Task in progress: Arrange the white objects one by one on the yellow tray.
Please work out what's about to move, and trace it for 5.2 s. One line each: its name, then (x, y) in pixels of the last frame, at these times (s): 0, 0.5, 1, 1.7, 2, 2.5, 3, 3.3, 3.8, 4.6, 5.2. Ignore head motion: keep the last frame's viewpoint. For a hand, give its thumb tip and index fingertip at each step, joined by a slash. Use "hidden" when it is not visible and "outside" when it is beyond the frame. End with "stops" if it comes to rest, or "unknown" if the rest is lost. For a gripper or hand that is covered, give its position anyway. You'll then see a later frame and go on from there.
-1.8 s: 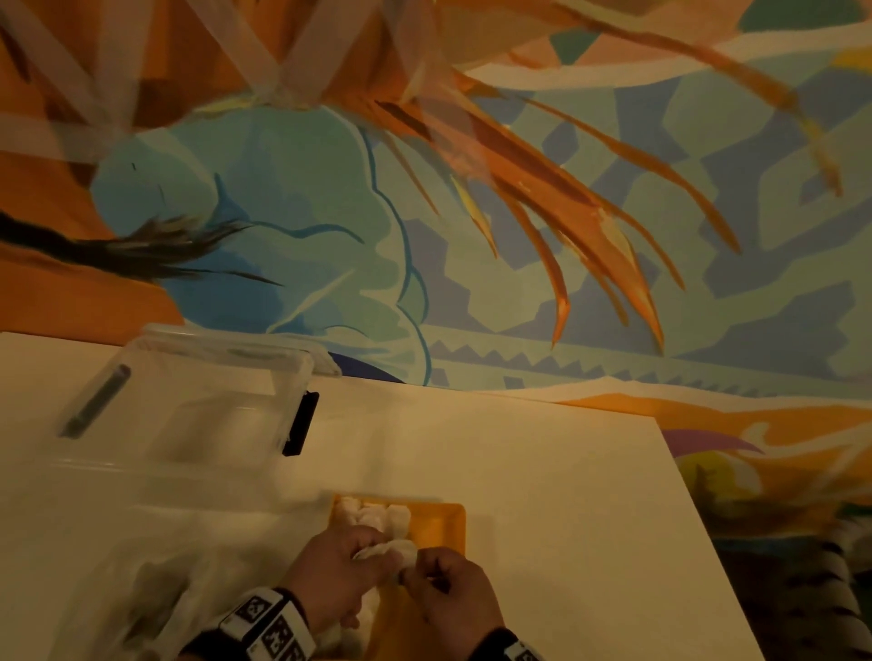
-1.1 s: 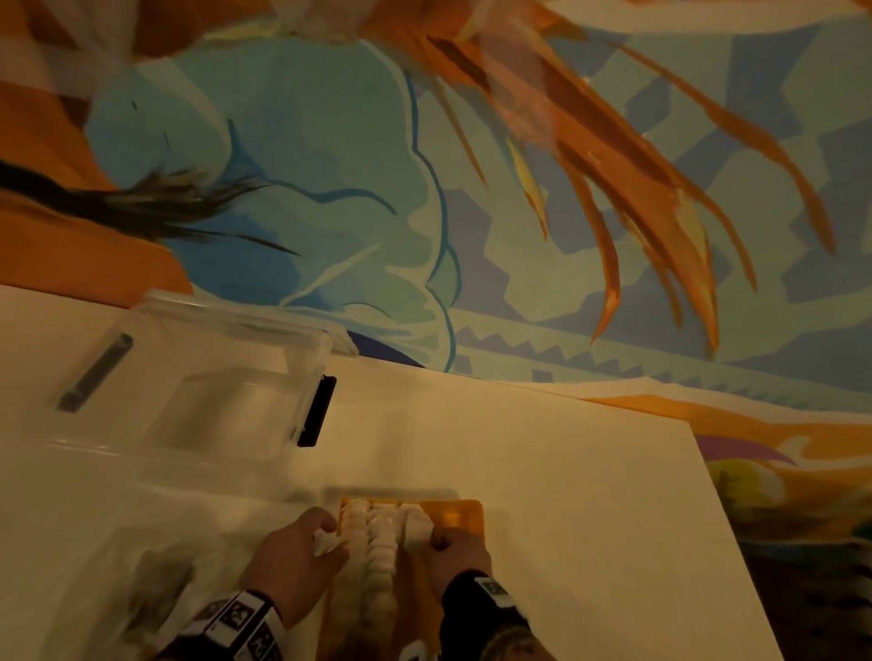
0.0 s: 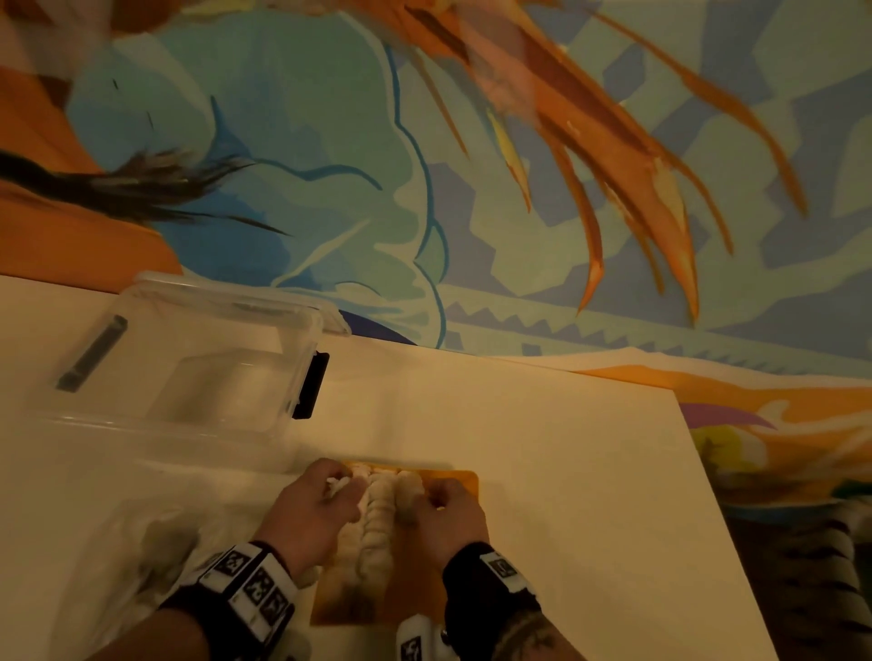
white sachet: (337, 485) (424, 536) (434, 518) (413, 504) (407, 506) (408, 504) (412, 508) (414, 511) (420, 516) hidden hidden
white sachet: hidden hidden hidden hidden hidden hidden (430, 541) (482, 533) (449, 526) (409, 517) (408, 509)
left hand: (362, 479)/(355, 480) (425, 470)/(438, 494) (438, 529)/(422, 526) (343, 514)/(335, 495) (343, 516)/(337, 500) (351, 521)/(329, 474) (468, 580)/(451, 467) (472, 530)/(475, 534) (408, 517)/(409, 523) (339, 527)/(334, 505) (330, 499)/(324, 509)
right hand: (421, 489)/(423, 486) (430, 536)/(439, 539) (433, 545)/(437, 532) (418, 516)/(420, 513) (413, 519)/(421, 511) (419, 507)/(431, 493) (436, 531)/(437, 536) (501, 527)/(508, 544) (450, 541)/(463, 560) (415, 528)/(422, 519) (409, 522)/(425, 509)

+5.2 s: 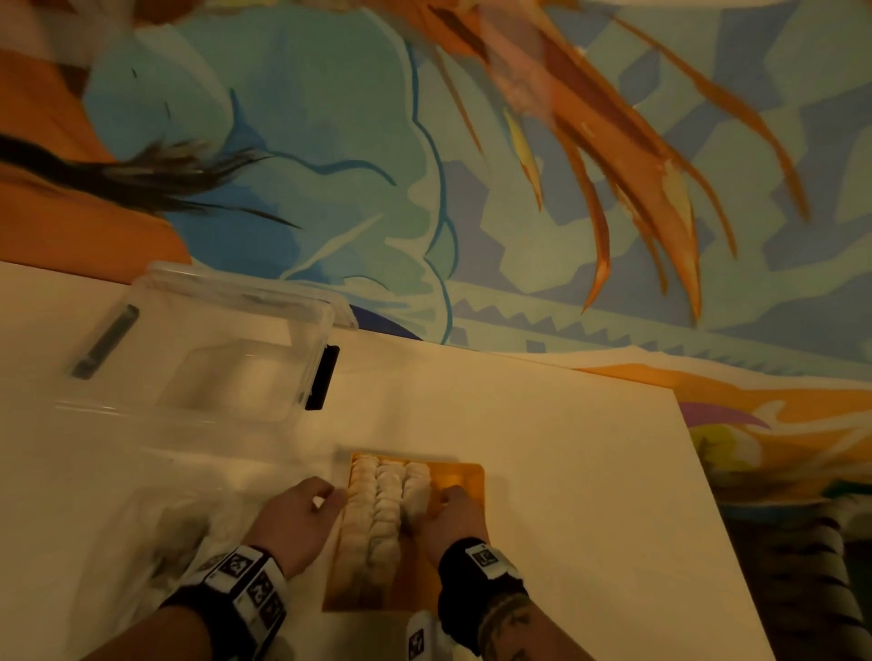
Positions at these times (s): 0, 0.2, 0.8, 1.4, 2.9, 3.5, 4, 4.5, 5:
white sachet: hidden hidden (482, 507) (441, 533) (417, 520) (414, 517) hidden hidden hidden
white sachet: hidden hidden hidden hidden hidden hidden (378, 515) (434, 536) (421, 554)
left hand: (342, 488)/(335, 498) (352, 449)/(371, 478) (476, 475)/(479, 500) (437, 519)/(438, 523) (345, 502)/(337, 492) (347, 504)/(336, 493) (359, 412)/(396, 427) (437, 507)/(441, 495) (416, 532)/(421, 507)
right hand: (418, 512)/(432, 500) (382, 531)/(388, 521) (482, 511)/(489, 530) (438, 554)/(451, 557) (424, 528)/(422, 527) (428, 510)/(432, 503) (378, 530)/(387, 507) (453, 531)/(460, 534) (430, 557)/(437, 562)

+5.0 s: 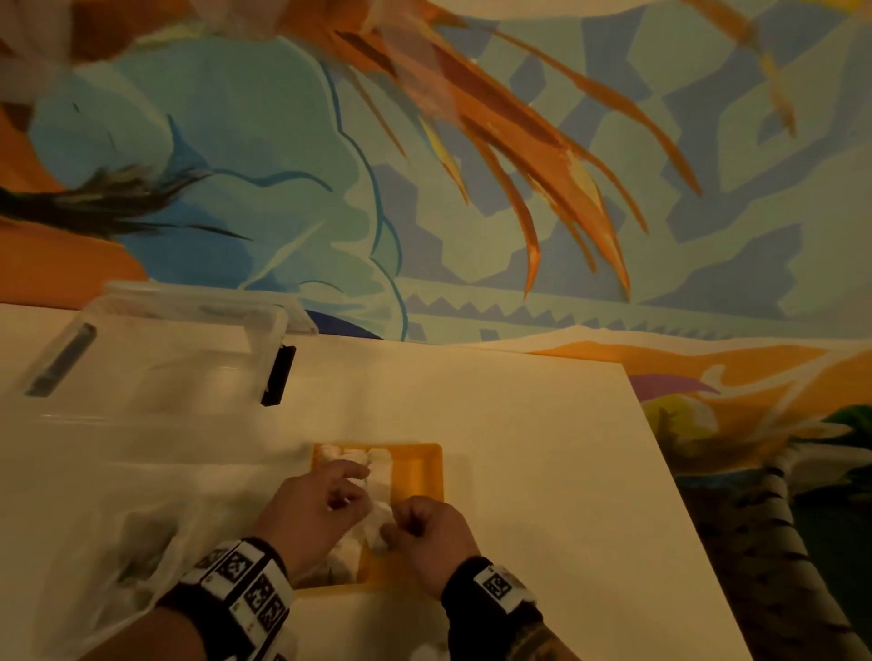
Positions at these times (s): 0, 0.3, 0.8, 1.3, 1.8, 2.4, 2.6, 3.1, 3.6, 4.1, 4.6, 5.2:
white sachet: hidden hidden hidden hidden hidden hidden hidden (117, 524) (210, 474) (335, 470) (389, 472) (381, 486)
white sachet: hidden hidden hidden hidden hidden hidden hidden (70, 522) (170, 473) (252, 463) (345, 470) (319, 480)
left hand: (368, 501)/(371, 477) (312, 514)/(298, 474) (306, 518)/(309, 483) (310, 509)/(310, 477) (244, 511)/(253, 515) (189, 583)/(192, 527) (178, 572)/(188, 550) (116, 542)/(120, 513) (220, 487)/(232, 481) (306, 485)/(309, 468) (391, 482)/(387, 475) (361, 477)/(354, 479)
right hand: (386, 525)/(391, 528) (388, 512)/(397, 503) (377, 511)/(388, 517) (369, 587)/(362, 589) (371, 578)/(370, 577) (375, 583)/(381, 580) (378, 583)/(382, 582) (377, 583)/(379, 581) (301, 519)/(302, 510) (350, 473)/(343, 471) (394, 477)/(389, 463) (386, 490)/(395, 503)

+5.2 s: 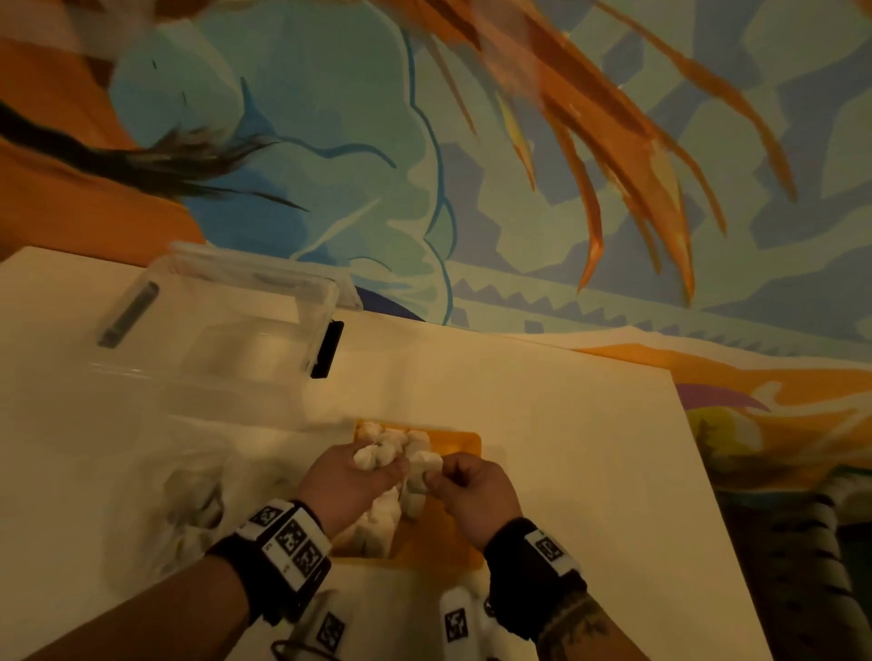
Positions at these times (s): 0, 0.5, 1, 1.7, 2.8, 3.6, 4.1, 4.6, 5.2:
white sachet: (424, 470) (414, 511) (412, 511) (412, 504) hidden hidden hidden hidden hidden
white sachet: hidden hidden hidden hidden (419, 467) (420, 463) (427, 471) (412, 513) (413, 514)
white sachet: (365, 458) (328, 478) (328, 479) (328, 478) (394, 468) (383, 467) (364, 461) (330, 485) (330, 485)
left hand: (406, 460)/(398, 461) (353, 481)/(337, 495) (352, 480)/(338, 493) (352, 479)/(338, 492) (437, 479)/(434, 476) (420, 475)/(417, 481) (390, 464)/(385, 463) (353, 489)/(340, 483) (353, 487)/(339, 488)
right hand: (428, 475)/(437, 489) (426, 514)/(432, 510) (426, 513)/(431, 507) (427, 516)/(433, 517) (433, 461)/(440, 470) (437, 446)/(437, 450) (431, 479)/(436, 490) (424, 519)/(425, 518) (405, 527)/(428, 511)

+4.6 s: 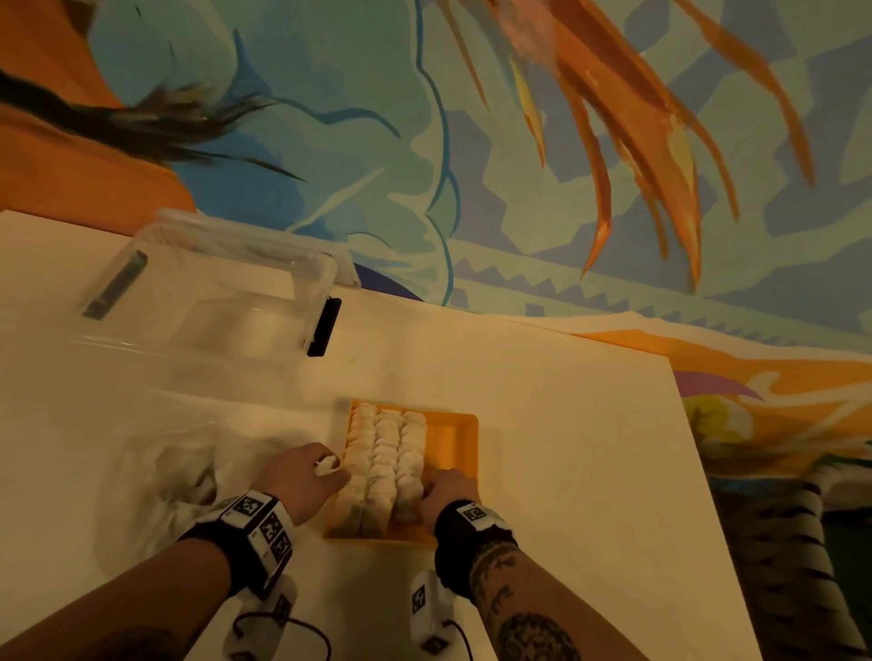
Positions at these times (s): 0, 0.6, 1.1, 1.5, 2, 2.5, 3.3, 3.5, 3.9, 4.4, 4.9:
white sachet: (326, 465) (326, 464) (389, 453) (440, 462) (426, 453) (415, 499) (407, 496) hidden hidden hidden hidden
white sachet: hidden hidden hidden hidden hidden hidden hidden (382, 464) (433, 461) (446, 474) (416, 466)
left hand: (349, 469)/(336, 463) (350, 467)/(335, 468) (418, 478)/(398, 420) (433, 472)/(434, 457) (418, 460)/(418, 464) (353, 462)/(328, 445) (348, 425)/(337, 432) (355, 393)/(381, 407) (414, 448)/(418, 436) (439, 476)/(447, 475) (407, 458)/(409, 458)
right hand: (421, 500)/(422, 498) (401, 507)/(424, 491) (401, 460)/(398, 447) (448, 448)/(449, 456) (426, 463)/(437, 473) (429, 499)/(430, 495) (427, 494)/(437, 473) (381, 472)/(397, 460) (452, 453)/(451, 463) (437, 458)/(443, 460) (422, 464)/(424, 461)

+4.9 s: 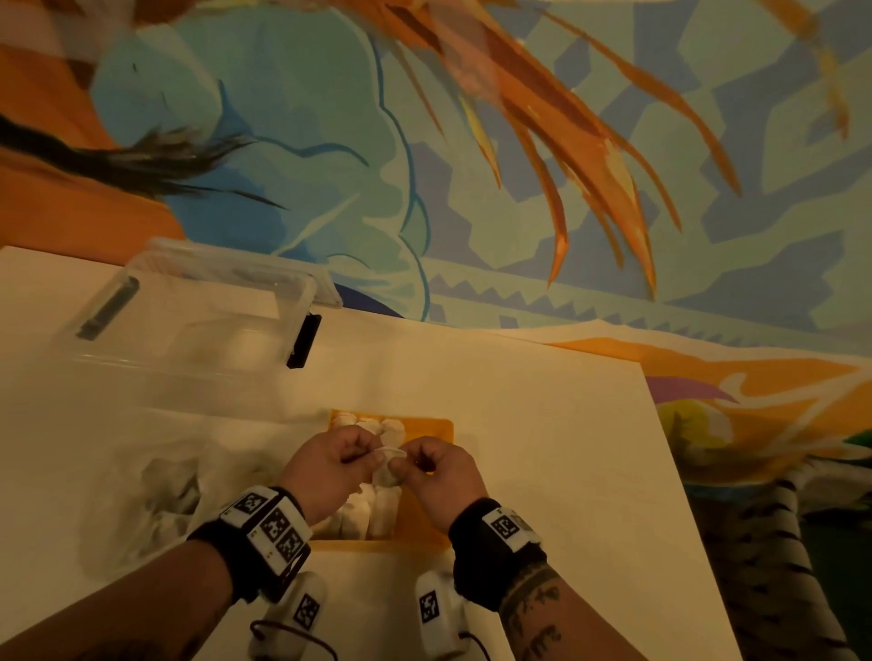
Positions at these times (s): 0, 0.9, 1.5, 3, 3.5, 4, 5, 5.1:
white sachet: (388, 465) (384, 524) stops
bunch of white sachets: hidden hidden hidden (142, 463) (110, 486) (164, 493) (153, 470) (177, 460)
left hand: (379, 457)/(381, 456) (322, 487)/(319, 465) (323, 475)/(317, 467) (148, 452)/(154, 457) (126, 420)/(128, 466) (167, 540)/(164, 516) (164, 447)/(163, 455) (192, 438)/(185, 450)
right hand: (393, 461)/(395, 458) (391, 518)/(406, 501) (377, 530)/(386, 524) (360, 533)/(375, 534) (375, 531)/(382, 537) (373, 530)/(382, 537) (365, 533)/(383, 539) (366, 529)/(381, 539)

